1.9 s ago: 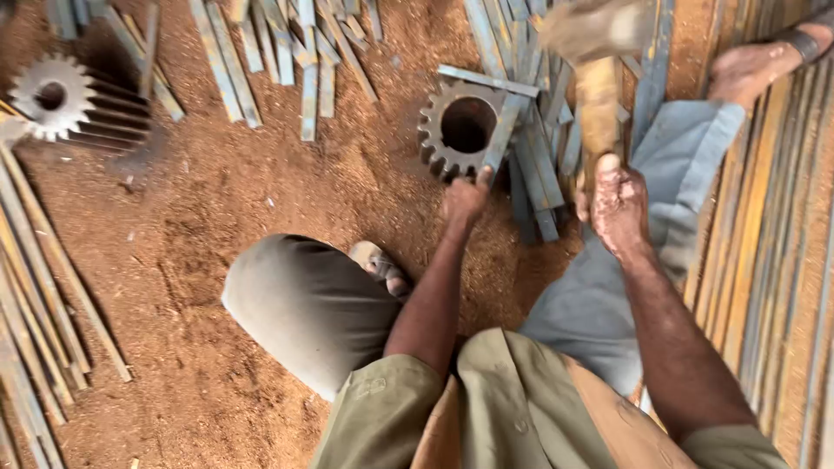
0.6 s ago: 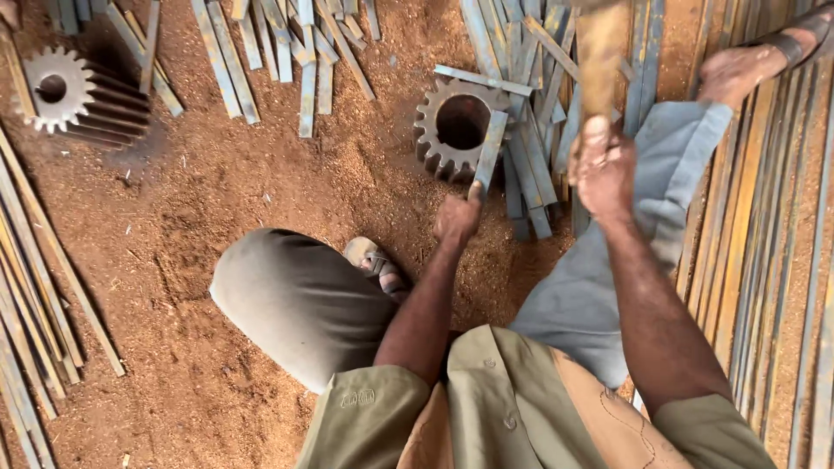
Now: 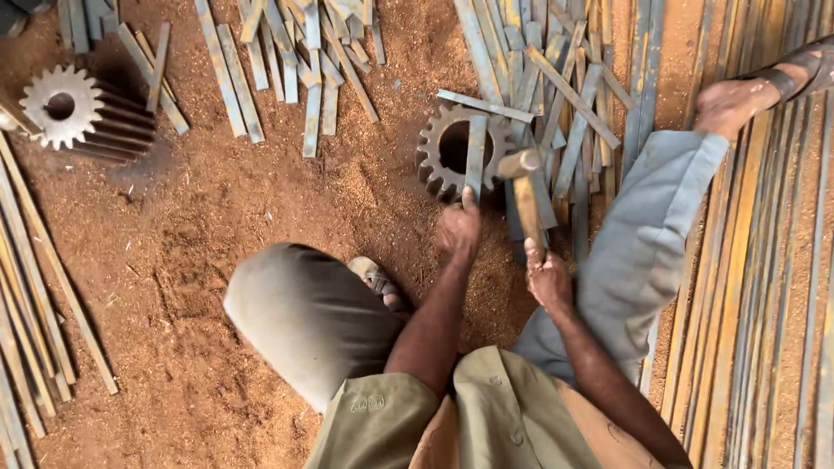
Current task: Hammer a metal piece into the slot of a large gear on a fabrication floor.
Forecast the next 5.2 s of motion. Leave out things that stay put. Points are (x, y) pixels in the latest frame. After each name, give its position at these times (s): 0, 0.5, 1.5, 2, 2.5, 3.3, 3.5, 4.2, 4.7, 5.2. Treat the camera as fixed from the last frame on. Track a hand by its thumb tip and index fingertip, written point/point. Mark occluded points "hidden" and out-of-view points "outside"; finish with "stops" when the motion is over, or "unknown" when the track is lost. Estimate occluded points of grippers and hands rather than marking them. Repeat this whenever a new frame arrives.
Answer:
wooden-handled hammer: (525, 198) (583, 200) (617, 136) (680, 86) (590, 78) (525, 172) (525, 175) (530, 170) (524, 166) (513, 172)
short blue-grey flat metal strip: (476, 156) (525, 154) (494, 137) (495, 143) (486, 143) (490, 131) (489, 129) (494, 91) (485, 121) (479, 107)
left hand: (469, 191)/(470, 218) (503, 172)/(482, 131) (480, 201)/(480, 167) (481, 207)/(481, 174) (482, 211)/(474, 179) (492, 184)/(483, 181) (495, 163)/(502, 172) (461, 92)/(514, 117) (462, 135)/(510, 148) (453, 150)/(448, 160)
right hand: (534, 247)/(540, 260) (574, 253)/(555, 264) (598, 193)/(583, 184) (663, 147)/(621, 169) (595, 149)/(575, 180) (537, 224)/(542, 239) (534, 220)/(541, 238) (534, 211)/(537, 235) (531, 217)/(531, 240) (509, 227)/(513, 241)

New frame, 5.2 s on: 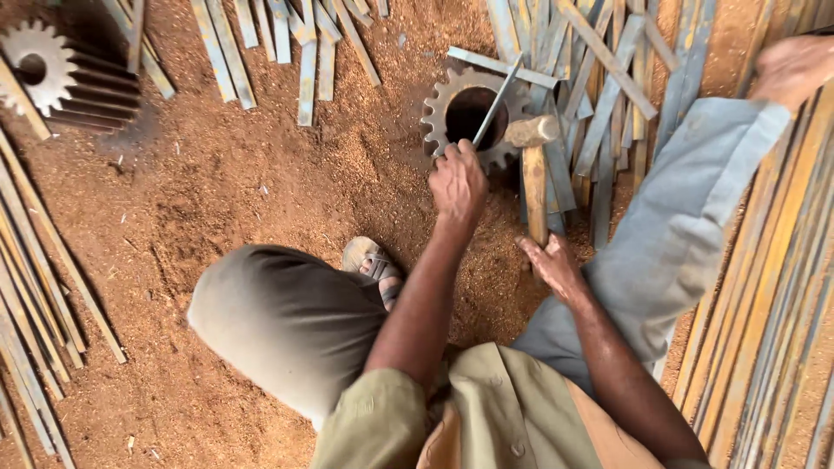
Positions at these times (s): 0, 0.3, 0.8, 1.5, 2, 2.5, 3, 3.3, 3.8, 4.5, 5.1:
wooden-handled hammer: (533, 176) (574, 155) (723, 142) (833, 122) (551, 163) (561, 157) (719, 154) (813, 190) (662, 77) (730, 73) (652, 80)
short blue-grey flat metal strip: (496, 102) (499, 111) (502, 104) (494, 101) (492, 108) (523, 116) (529, 113) (529, 105) (530, 103) (529, 112) (517, 140)
left hand: (466, 151)/(460, 161) (469, 161)/(462, 164) (475, 157)/(467, 153) (466, 157)/(460, 163) (471, 148)/(461, 164) (508, 159)/(504, 181) (526, 181)/(495, 158) (504, 175)/(504, 145) (503, 180)/(502, 141) (501, 176)/(498, 146) (499, 201)/(487, 174)
right hand: (524, 238)/(529, 253) (565, 243)/(564, 240) (711, 188)/(659, 183) (678, 140)/(672, 151) (555, 223)/(552, 234) (564, 217)/(559, 230) (683, 234)/(638, 217) (742, 239)/(679, 195) (650, 179)/(619, 202) (697, 186)/(658, 190) (643, 153)/(615, 174)

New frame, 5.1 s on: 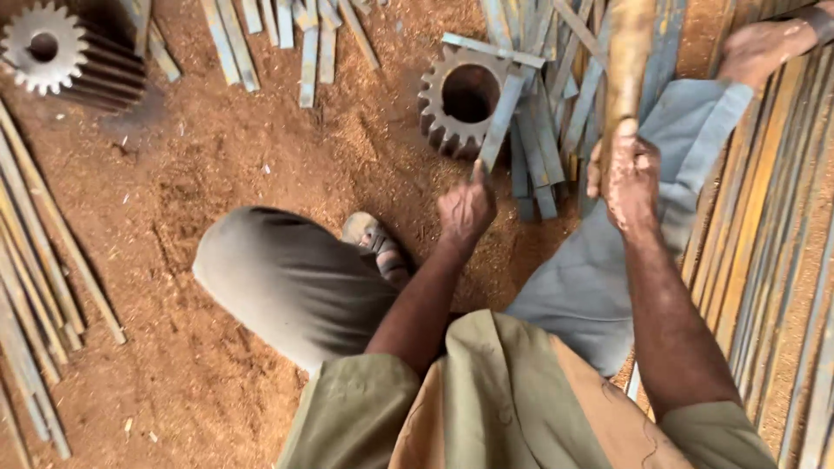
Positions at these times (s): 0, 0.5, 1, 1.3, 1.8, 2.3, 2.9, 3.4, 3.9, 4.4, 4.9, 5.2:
wooden-handled hammer: (628, 59) (557, 73) (532, 148) (533, 143) (534, 140) (533, 146) (536, 147) (529, 146) (521, 153) (773, 169) (628, 57) (584, 84)
short blue-grey flat metal strip: (500, 121) (494, 108) (485, 100) (489, 91) (490, 90) (489, 74) (493, 55) (484, 93) (497, 76) (494, 82) (474, 89) (483, 73)
left hand: (483, 181)/(472, 155) (481, 177)/(468, 153) (473, 158)/(468, 159) (484, 144)/(488, 154) (488, 125)/(505, 144) (482, 113)/(494, 127) (458, 59)/(511, 91) (466, 122)/(481, 142) (465, 134)/(458, 141) (464, 134)/(459, 142) (461, 131)/(455, 126) (455, 131)/(449, 139)
right hand: (620, 130)/(594, 152) (566, 155)/(567, 177) (539, 206)/(550, 218) (538, 203)/(546, 224) (542, 194)/(541, 217) (541, 195)/(542, 223) (544, 196)/(545, 224) (536, 198)/(537, 222) (509, 202)/(522, 221) (767, 174)/(721, 172) (549, 172)/(544, 180) (537, 151)/(533, 157)

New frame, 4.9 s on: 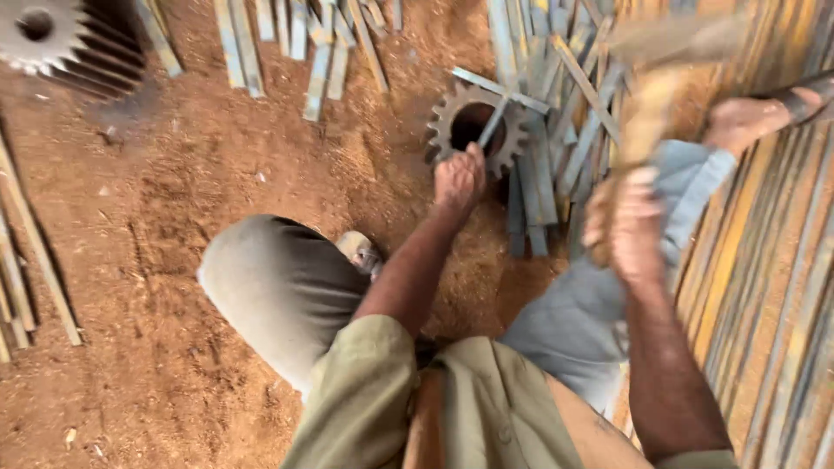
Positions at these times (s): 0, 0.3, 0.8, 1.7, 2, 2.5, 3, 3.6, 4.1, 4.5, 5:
wooden-handled hammer: (648, 111) (602, 130) (544, 155) (584, 198) (685, 171) (570, 144) (560, 162) (578, 151) (616, 107) (568, 159) (546, 176)
short blue-grey flat metal strip: (494, 121) (504, 107) (497, 111) (519, 130) (523, 122) (517, 115) (528, 121) (517, 148) (512, 154) (517, 143) (526, 115)
left hand: (477, 160)/(471, 154) (469, 159)/(462, 166) (454, 171)/(454, 153) (506, 188)/(491, 173) (502, 180)/(497, 155) (497, 180)/(495, 155) (505, 185)/(502, 161) (494, 205)/(490, 186) (491, 213)/(487, 190) (496, 196)/(488, 179) (524, 153)/(528, 161)
right hand: (560, 211)/(554, 218) (550, 188)/(544, 194) (542, 214)/(538, 217) (570, 243)/(551, 259) (658, 233)/(616, 220) (576, 203)/(563, 212) (587, 212)/(575, 211) (595, 202)/(586, 216) (600, 170)/(592, 177) (563, 216)/(561, 230) (543, 222)/(550, 237)

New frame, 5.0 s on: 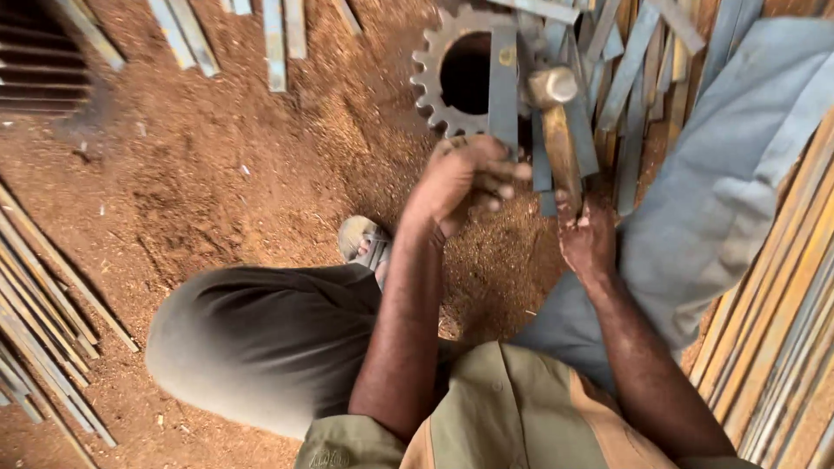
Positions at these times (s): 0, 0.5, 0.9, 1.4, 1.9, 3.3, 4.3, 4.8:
wooden-handled hammer: (558, 137) (561, 153) (559, 150) (547, 150) (594, 163) (548, 151) (538, 187) (547, 218)
short blue-grey flat metal strip: (503, 89) (513, 90) (506, 88) (494, 91) (508, 100) (486, 130) hidden hidden
narrow rusty metal strip: (348, 16) (348, 16) (348, 16) (348, 16) (348, 16) (348, 16) (348, 16) outside
left hand: (504, 150)/(515, 153) (456, 92)/(540, 119) (436, 81)/(536, 118) (477, 139)/(496, 155) (482, 182)/(487, 132) (481, 187)/(491, 180) (377, 75)/(358, 96) (366, 3)/outside
right hand: (556, 202)/(567, 216) (558, 208)/(560, 223) (554, 206)/(559, 222) (543, 209)/(552, 209) (590, 224)/(580, 218) (542, 203)/(544, 211) (538, 235)/(555, 239) (541, 246)/(556, 237)

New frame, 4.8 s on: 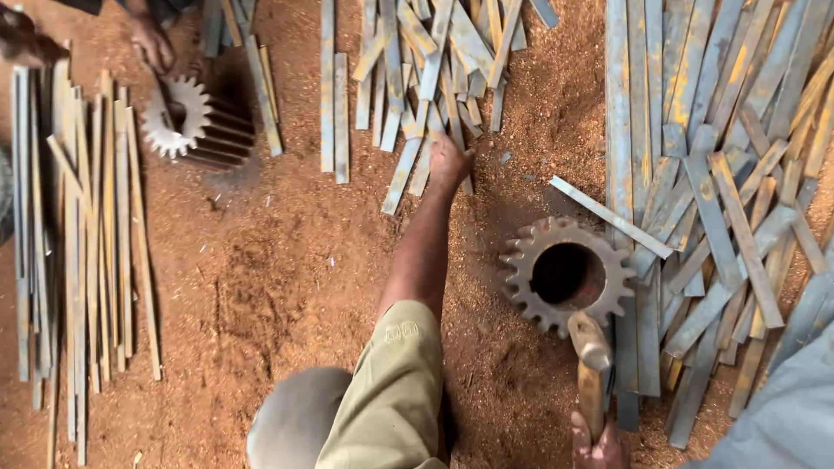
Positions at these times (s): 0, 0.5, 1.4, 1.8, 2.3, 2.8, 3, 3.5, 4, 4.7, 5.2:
wooden-handled hammer: (590, 380) (585, 345) (597, 318) (594, 311) (591, 325) outside outside (657, 387) (698, 348) (617, 312) (613, 311)
narrow rusty metal strip: (456, 130) (445, 156) (556, 400) (558, 369) (577, 390) outside (554, 462) (534, 403) (544, 388) outside (571, 328)
left hand: (476, 153)/(443, 134) (458, 166)/(464, 171) (594, 256)/(578, 267) (605, 247)/(576, 270) (615, 272)/(595, 289) (631, 336)/(591, 343) (626, 322)/(591, 336) (592, 294)/(589, 314) (602, 292)/(609, 297) (518, 439)/(538, 417) (520, 337)/(527, 331)
right hand: (578, 408)/(596, 404) (576, 389)/(582, 393) (580, 367)/(595, 376) (584, 363)/(595, 363) (574, 352)/(590, 344) outside outside (655, 450)/(673, 415) (671, 391)/(694, 353) (597, 330)/(635, 310) (591, 343)/(630, 326)

